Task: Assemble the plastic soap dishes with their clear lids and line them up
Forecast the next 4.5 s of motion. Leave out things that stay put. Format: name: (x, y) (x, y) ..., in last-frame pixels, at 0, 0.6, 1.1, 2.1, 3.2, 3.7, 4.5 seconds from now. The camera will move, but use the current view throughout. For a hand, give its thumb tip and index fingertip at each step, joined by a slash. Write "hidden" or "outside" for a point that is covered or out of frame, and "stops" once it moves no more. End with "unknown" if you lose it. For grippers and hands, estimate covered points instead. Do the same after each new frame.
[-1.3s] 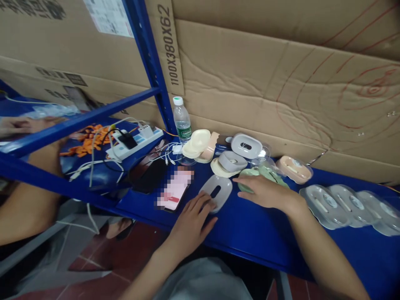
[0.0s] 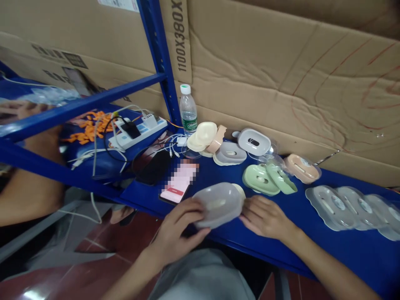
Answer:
gray slotted soap tray: (217, 205) (227, 198) (228, 200) (229, 199) (226, 201) (231, 202) (288, 230)
cream soap dish base: (236, 194) (228, 199) (229, 201) (230, 201) hidden hidden hidden
clear soap dish lid: hidden hidden hidden (203, 152) (227, 196) (231, 198) (292, 228)
left hand: (205, 227)/(205, 222) (221, 215)/(222, 207) (212, 149)/(210, 138) (197, 155)/(189, 157) (220, 216)/(219, 193) (220, 218)/(217, 197) (233, 214)/(241, 194)
right hand: (240, 217)/(237, 213) (242, 212)/(232, 205) (239, 218)/(234, 201) (242, 213)/(237, 197) (235, 217)/(228, 196) (237, 219)/(229, 199) (295, 252)/(296, 226)

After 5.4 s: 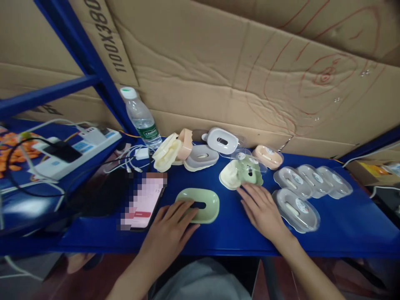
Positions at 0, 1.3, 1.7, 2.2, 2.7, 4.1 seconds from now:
green slotted soap tray: (198, 205) (206, 193) (209, 201) (206, 206) (202, 207) (189, 211)
cream soap dish base: (231, 175) (206, 193) (209, 201) (207, 206) (204, 206) (190, 208)
clear soap dish lid: (249, 163) (249, 163) (249, 163) (243, 164) (209, 187) (219, 183)
left hand: (196, 219)/(200, 209) (198, 212)/(199, 200) (198, 220)/(201, 206) (197, 224)/(198, 211) (194, 224)/(195, 209) (188, 224)/(180, 220)
right hand: (242, 200)/(235, 186) (222, 203)/(216, 187) (227, 212)/(221, 195) (237, 179)/(240, 164) (223, 205)/(216, 189) (235, 198)/(224, 191)

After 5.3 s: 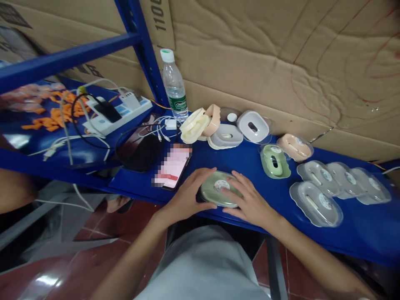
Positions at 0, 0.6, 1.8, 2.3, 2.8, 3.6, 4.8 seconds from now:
green slotted soap tray: (221, 189) hidden (360, 217) stops
clear soap dish lid: (222, 186) hidden (364, 213) stops
green slotted soap tray: (275, 162) (275, 162) (218, 182) (219, 173) (222, 176) (230, 168) (222, 172)
cream soap dish base: (198, 129) (198, 129) (198, 129) (198, 129) (198, 127) (215, 184) (222, 183)
clear soap dish lid: hidden hidden (248, 157) (259, 157) stops
left hand: (218, 205)/(217, 169) (256, 195)/(270, 175) (209, 203)/(205, 203) (204, 174)/(205, 167) (193, 126)/(191, 121) (203, 197)/(207, 176) (221, 193)/(222, 166)

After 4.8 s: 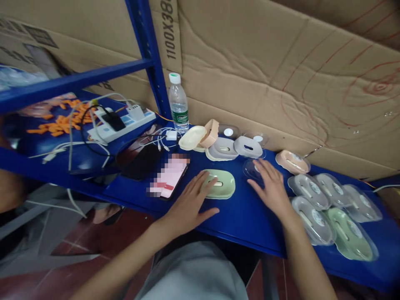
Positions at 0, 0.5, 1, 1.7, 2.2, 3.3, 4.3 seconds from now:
green slotted soap tray: (217, 183) (218, 184) (216, 185) (219, 184) (327, 178) stops
cream soap dish base: (217, 195) (217, 185) hidden hidden hidden hidden hidden
clear soap dish lid: (254, 170) (220, 178) (216, 183) (219, 181) (332, 176) stops
gray slotted soap tray: (223, 148) (223, 148) (223, 148) (223, 148) (223, 148) (223, 148) (223, 187)
cream soap dish base: (214, 157) (214, 157) (214, 157) (214, 157) (214, 157) (213, 153) (219, 201)
left hand: (216, 205)/(218, 178) (210, 196)/(206, 169) (211, 198)/(206, 168) (210, 196)/(209, 171) (211, 198)/(215, 186) (225, 174)/(224, 157) (210, 205)/(216, 185)
right hand: (247, 182)/(250, 164) (237, 189)/(231, 173) (222, 198)/(214, 185) (226, 198)/(218, 183) (326, 185)/(335, 174) (240, 171)/(234, 157) (235, 204)/(225, 199)

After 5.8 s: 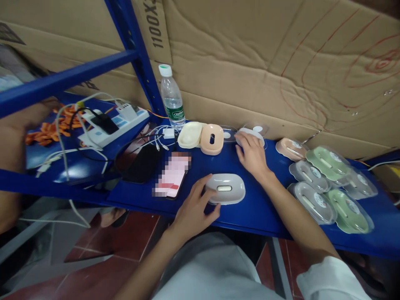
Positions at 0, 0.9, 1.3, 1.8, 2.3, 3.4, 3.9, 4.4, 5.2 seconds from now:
gray slotted soap tray: (224, 188) (225, 189) (225, 188) (228, 188) (227, 188) (328, 178) (361, 175) (363, 177) (371, 179)
clear soap dish lid: hidden (254, 145) (256, 146) (260, 166) (227, 183) (328, 176) (365, 173) (366, 174) (375, 175)
gray slotted soap tray: (249, 138) (244, 157) (246, 157) (246, 157) (246, 157) (246, 157) (246, 157) (246, 157) (258, 158)
peach slotted soap tray: (212, 139) (212, 139) (212, 139) (212, 139) (212, 139) (212, 139) (212, 139) (212, 139) (222, 162)
left hand: (215, 202)/(217, 195) (215, 202)/(217, 195) (215, 202)/(218, 195) (217, 201)/(219, 188) (218, 201)/(216, 181) (215, 197)/(217, 183) (216, 198)/(219, 191) (219, 195)/(223, 186) (220, 176)/(224, 172)
right hand: (238, 146)/(234, 135) (251, 166)/(243, 157) (264, 158)/(260, 156) (281, 152)/(274, 150) (236, 183)/(228, 171) unknown

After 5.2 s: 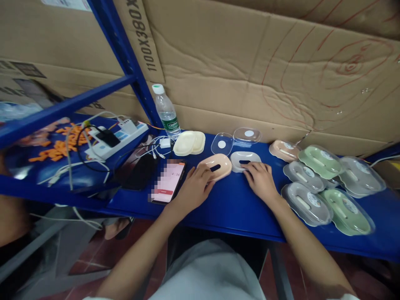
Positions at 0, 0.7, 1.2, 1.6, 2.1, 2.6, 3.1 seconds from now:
gray slotted soap tray: (245, 162) (252, 157) (238, 170) (227, 179) (221, 184) (222, 187) (215, 194)
cream soap dish base: (185, 143) (215, 147) (223, 186) (216, 193) (216, 196) (218, 188) (217, 193)
peach slotted soap tray: (215, 167) (207, 160) stops
left hand: (212, 181)/(217, 177) (202, 164)/(207, 161) (204, 196)/(217, 188) (210, 197)/(214, 179) (206, 197)/(208, 187) (210, 201)/(210, 192) (208, 208)/(206, 198)
right hand: (246, 171)/(242, 167) (252, 165)/(251, 159) (240, 181)/(234, 172) (226, 193)/(219, 189) (222, 200)/(213, 190) (226, 197)/(216, 191) (229, 153)/(231, 156)

